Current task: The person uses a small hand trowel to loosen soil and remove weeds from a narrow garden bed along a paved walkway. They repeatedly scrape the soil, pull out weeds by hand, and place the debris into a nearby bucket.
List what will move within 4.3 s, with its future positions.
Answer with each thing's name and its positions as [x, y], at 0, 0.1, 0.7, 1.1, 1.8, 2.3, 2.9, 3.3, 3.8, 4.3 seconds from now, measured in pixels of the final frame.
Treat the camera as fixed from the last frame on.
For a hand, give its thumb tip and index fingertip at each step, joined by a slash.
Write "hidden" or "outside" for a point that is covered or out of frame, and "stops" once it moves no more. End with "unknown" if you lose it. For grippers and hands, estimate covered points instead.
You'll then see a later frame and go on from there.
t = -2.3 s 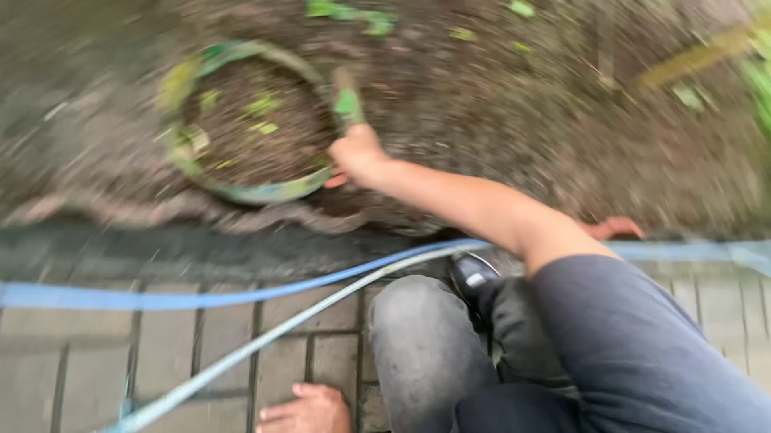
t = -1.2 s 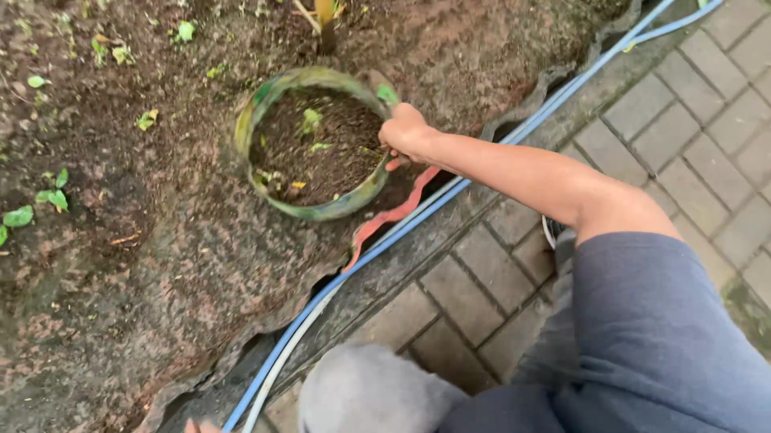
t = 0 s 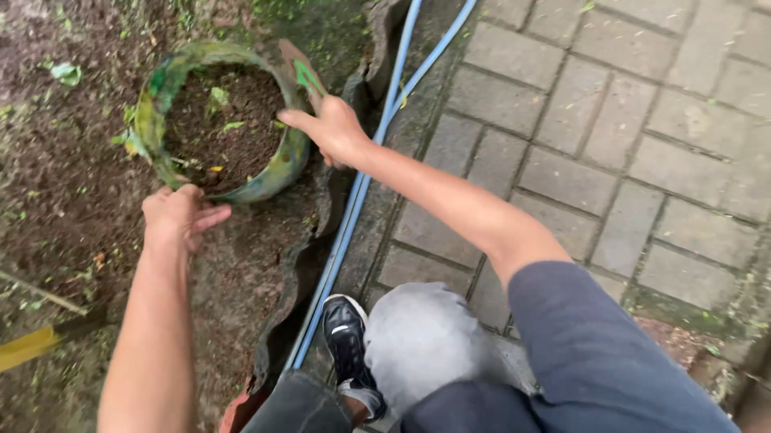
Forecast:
green mottled bucket of soil: [220, 123] [223, 122] [241, 118] [250, 137] [227, 208] [249, 118] outside outside outside outside
hand trowel with green mark: [307, 79] [320, 76] [531, 97] outside outside outside outside outside outside outside
blue garden hose: [361, 186] [361, 186] [361, 186] [361, 186] [464, 76] [441, 96] [474, 58] stops
left hand: [194, 188]/[194, 185] [194, 186]/[196, 186] [230, 191]/[210, 164] [229, 204]/[197, 175] [219, 262]/[213, 266] [278, 179]/[245, 177] outside outside unknown
right hand: [285, 117]/[306, 124] [321, 124]/[336, 128] [555, 129]/[573, 128] outside outside [569, 8]/outside outside outside outside outside

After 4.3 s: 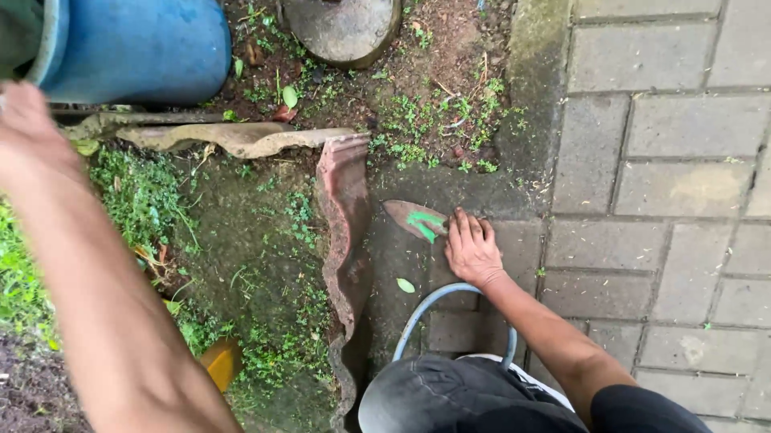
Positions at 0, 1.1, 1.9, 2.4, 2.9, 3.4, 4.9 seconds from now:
hand trowel with green mark: [420, 223] [525, 215] [290, 193] [275, 105] [309, 79] [308, 89] [314, 102]
left hand: outside [371, 323]/[339, 307] [350, 310]/[308, 294] [297, 132]/[292, 127] [298, 113]/[292, 117] [301, 122]/[294, 125] [306, 136]/[296, 131]
right hand: [448, 245]/[452, 218] [513, 238]/[519, 240] [340, 223]/[331, 202] [399, 52]/[399, 57] outside outside outside

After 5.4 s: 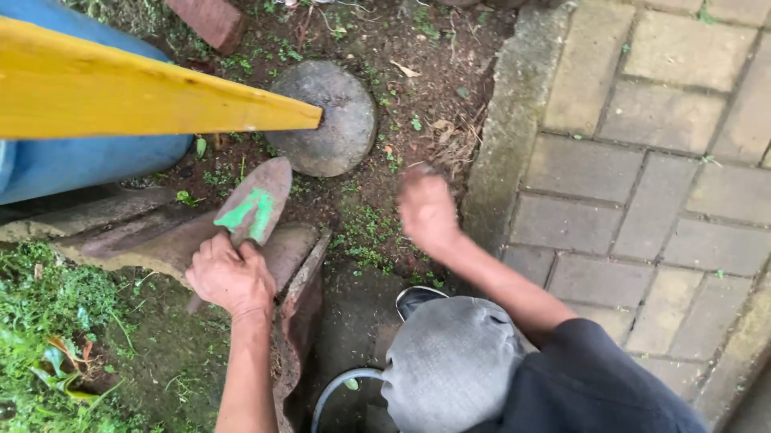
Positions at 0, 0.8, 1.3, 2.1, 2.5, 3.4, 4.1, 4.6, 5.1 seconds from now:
hand trowel with green mark: [253, 207] [314, 225] [227, 172] [249, 239] [386, 174] [471, 57] outside [465, 7] outside
handful of dry twigs and weeds: [458, 140] [458, 140] [404, 164] hidden hidden hidden hidden hidden hidden
left hand: [242, 244]/[233, 243] [320, 277]/[302, 258] [239, 234]/[215, 214] [309, 273]/[297, 252] [346, 239]/[320, 209] [262, 229]/[242, 226] [270, 233]/[248, 225] [272, 235]/[252, 228] [276, 234]/[257, 226]
right hand: [403, 200]/[399, 194] [420, 173]/[434, 136] [415, 149]/[415, 137] [344, 319]/[316, 286] [436, 208]/[428, 201] [499, 85]/[499, 89] [472, 24]/[480, 27] [487, 44]/[493, 63] [480, 32]/[486, 45]

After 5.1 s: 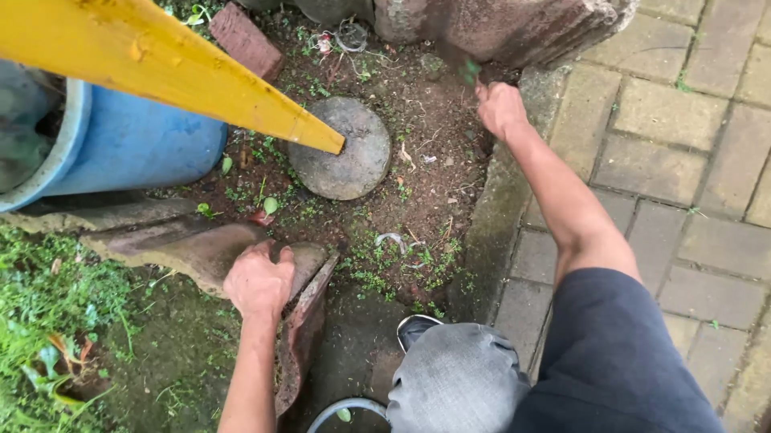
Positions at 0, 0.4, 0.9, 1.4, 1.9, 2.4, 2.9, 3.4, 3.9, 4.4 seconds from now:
hand trowel with green mark: [464, 65] [495, 89] [417, 75] [390, 65] [373, 59] [427, 69] [444, 100] [485, 145] [489, 132] [496, 122]
right hand: [479, 92]/[483, 103] [500, 118]/[509, 129] [440, 91]/[448, 104] [422, 86]/[435, 90] [399, 68]/[417, 80] [441, 90]/[460, 99] [473, 125]/[472, 131] [483, 178]/[484, 192] [487, 166]/[486, 182] [489, 158]/[487, 176]

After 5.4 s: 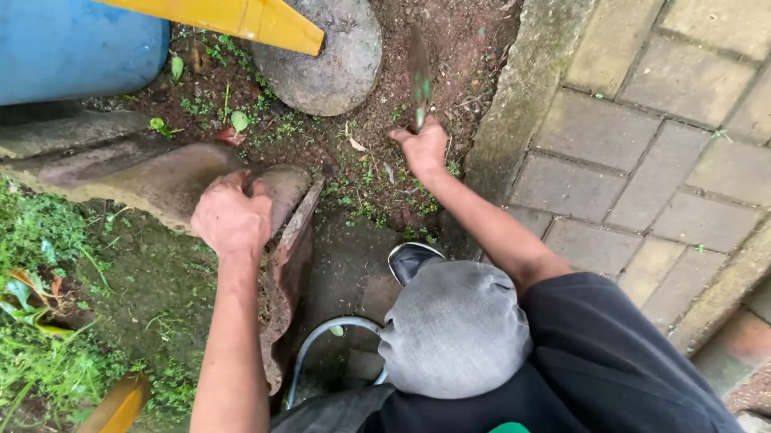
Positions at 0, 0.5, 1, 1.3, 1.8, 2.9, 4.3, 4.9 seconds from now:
hand trowel with green mark: [420, 82] [494, 57] [482, 123] [471, 134] [480, 82] [460, 151] [461, 112] outside
left hand: [256, 183]/[244, 173] [257, 180]/[245, 170] [260, 181]/[247, 173] [259, 179]/[247, 170] [254, 179]/[243, 169] [246, 173]/[233, 156] [255, 163]/[243, 153] [258, 177]/[246, 167]
right hand: [395, 132]/[405, 130] [472, 85]/[462, 107] [465, 152]/[462, 159] [455, 159]/[452, 172] [458, 133]/[450, 146] [440, 178]/[448, 177] [442, 165]/[444, 166] outside

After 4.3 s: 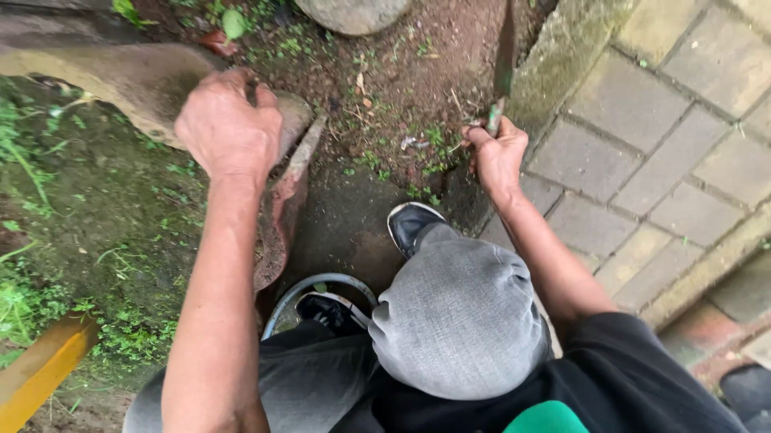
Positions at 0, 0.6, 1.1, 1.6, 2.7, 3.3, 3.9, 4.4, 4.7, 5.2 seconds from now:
hand trowel with green mark: [502, 72] outside [439, 34] [455, 143] [495, 178] [531, 187] [438, 182] [468, 245] [437, 204] [435, 181]
left hand: [262, 90]/[247, 75] [263, 109]/[247, 94] [273, 114]/[261, 101] [269, 95]/[255, 83] [132, 162]/[152, 158] [182, 362]/[143, 335] [286, 333]/[277, 307] [247, 312]/[237, 285] [247, 292]/[239, 261] [143, 297]/[127, 272]
right hand: [469, 131]/[471, 132] outside outside [451, 189]/[446, 197] [494, 210]/[502, 222] [529, 230]/[533, 230] [465, 234]/[464, 236] [469, 268]/[474, 295] [456, 228]/[459, 246] [455, 206]/[472, 209]

